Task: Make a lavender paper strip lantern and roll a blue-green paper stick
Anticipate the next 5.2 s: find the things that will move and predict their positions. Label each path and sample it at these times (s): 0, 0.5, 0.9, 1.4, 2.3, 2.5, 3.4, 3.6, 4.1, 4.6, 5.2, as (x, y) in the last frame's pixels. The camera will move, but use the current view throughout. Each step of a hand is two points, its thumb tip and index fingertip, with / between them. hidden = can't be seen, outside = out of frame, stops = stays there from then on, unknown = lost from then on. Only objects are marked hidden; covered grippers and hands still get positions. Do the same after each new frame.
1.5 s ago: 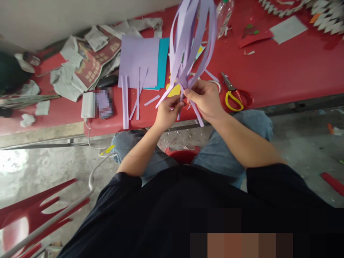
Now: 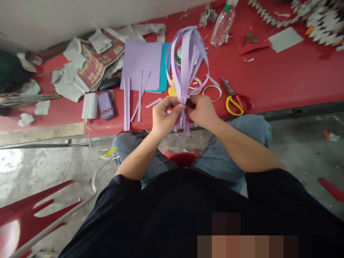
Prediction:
lavender paper strip lantern: (186, 70) (183, 70) (184, 66) (183, 66) (194, 64) (194, 66) (179, 95) stops
left hand: (183, 104)/(181, 104) (180, 102)/(171, 93) (180, 102)/(177, 103) (181, 102)/(177, 104) (184, 104)/(180, 100) (185, 104)/(181, 100) (171, 93)/(174, 91) (170, 96)/(171, 92) (173, 88)/(172, 93) (175, 91)/(174, 95) (176, 93)/(174, 99)
right hand: (181, 107)/(186, 109) (179, 106)/(186, 110) (181, 108)/(187, 111) (178, 108)/(185, 111) (178, 107)/(186, 112) (179, 108)/(187, 112) (175, 98)/(186, 88) (176, 94)/(184, 85) (177, 92)/(180, 89) (176, 93)/(180, 96) (179, 95)/(181, 98)

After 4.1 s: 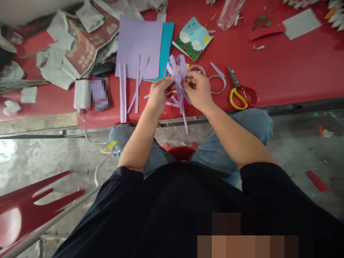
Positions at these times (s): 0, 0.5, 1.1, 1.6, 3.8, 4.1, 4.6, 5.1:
lavender paper strip lantern: (178, 83) (179, 84) (179, 85) (178, 85) (177, 83) (174, 81) (171, 81) (169, 80)
left hand: (173, 76)/(173, 83) (176, 79)/(175, 85) (176, 82)/(175, 89) (178, 85)/(176, 90) (180, 81)/(175, 80) unknown
right hand: (178, 81)/(182, 78) (177, 82)/(181, 86) (180, 85)/(182, 88) (179, 83)/(181, 90) (176, 77)/(190, 88) (176, 77)/(183, 81) (171, 86)/(178, 87) (209, 86)/(214, 80)

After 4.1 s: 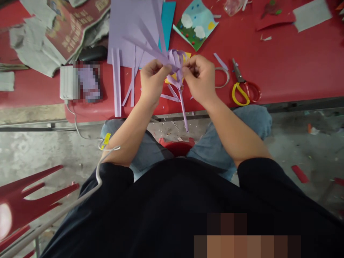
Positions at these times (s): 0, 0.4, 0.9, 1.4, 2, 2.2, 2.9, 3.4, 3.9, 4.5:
lavender paper strip lantern: (175, 72) (172, 71) (169, 71) (173, 68) (178, 64) (176, 65) (176, 65) (176, 67) (176, 64) (177, 63)
thin white tape roll: (219, 77) (219, 77) (217, 78) (212, 57) (196, 56) (194, 66) (198, 64) (197, 68) (197, 64) (198, 63)
right hand: (178, 67)/(185, 72) (172, 77)/(180, 78) (212, 80)/(219, 72) (208, 66)/(209, 65) (183, 70)/(189, 67) (184, 69)/(182, 64) (190, 70)/(191, 72) (189, 72)/(191, 74) (185, 64)/(189, 68) (185, 60)/(191, 68)

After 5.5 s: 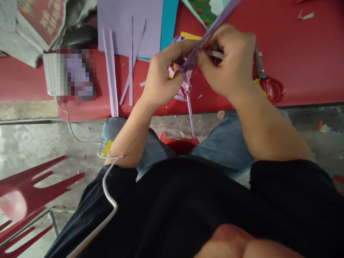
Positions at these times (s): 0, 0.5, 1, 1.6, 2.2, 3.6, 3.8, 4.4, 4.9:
thin white tape roll: (216, 55) (209, 61) (210, 60) (209, 61) (207, 62) (202, 63) (203, 64) (210, 62) (208, 66)
left hand: (182, 79)/(208, 48) (186, 66)/(194, 46) (187, 65)/(192, 53) (193, 63)/(192, 53) (190, 58)/(188, 52) (184, 53)/(175, 53) (185, 53)/(182, 49) (195, 70)/(187, 51) (197, 68)/(193, 57)
right hand: (201, 52)/(195, 58) (199, 53)/(204, 62) (196, 59)/(199, 64) (193, 60)/(199, 65) (189, 57)/(195, 66) (184, 68)/(195, 69) (187, 65)/(197, 68) (193, 64)/(199, 67) (192, 66)/(197, 68)

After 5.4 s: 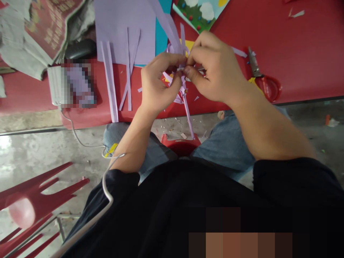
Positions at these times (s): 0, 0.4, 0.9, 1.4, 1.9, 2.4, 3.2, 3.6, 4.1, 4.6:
thin white tape roll: (200, 71) (200, 72) (200, 71) (200, 72) (196, 73) (208, 73) (225, 74) (238, 70) (227, 77) hidden
left hand: (188, 75)/(186, 63) (186, 72)/(181, 59) (184, 68)/(184, 60) (189, 70)/(184, 66) (186, 57)/(175, 62) (177, 50)/(166, 57) (158, 54)/(146, 46) (165, 59)/(151, 52) (186, 64)/(168, 57) (189, 67)/(178, 59)
right hand: (187, 71)/(189, 72) (184, 69)/(185, 71) (185, 70)/(188, 72) (186, 71)/(185, 74) (183, 67)/(185, 74) (178, 69)/(178, 72) (222, 76)/(219, 73) (232, 80)/(264, 26) (202, 76)/(200, 74) (190, 73)/(194, 74)

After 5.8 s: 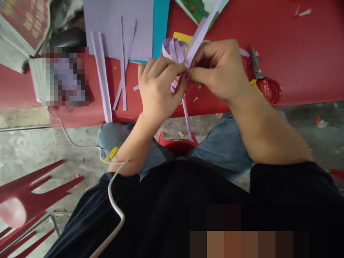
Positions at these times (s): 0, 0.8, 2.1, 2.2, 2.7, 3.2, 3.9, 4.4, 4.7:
left hand: (185, 78)/(183, 71) (184, 77)/(176, 80) (181, 79)/(176, 83) (181, 78)/(176, 83) (183, 79)/(177, 83) (180, 78)/(176, 81) (189, 80)/(178, 83) (183, 79)/(177, 85) (181, 81)/(176, 87)
right hand: (188, 78)/(191, 76) (186, 78)/(186, 81) (182, 81)/(188, 86) (181, 81)/(187, 85) (188, 80)/(189, 83) (186, 79)/(187, 85) (177, 79)/(191, 81) (177, 86)/(190, 85) (177, 87)/(188, 87)

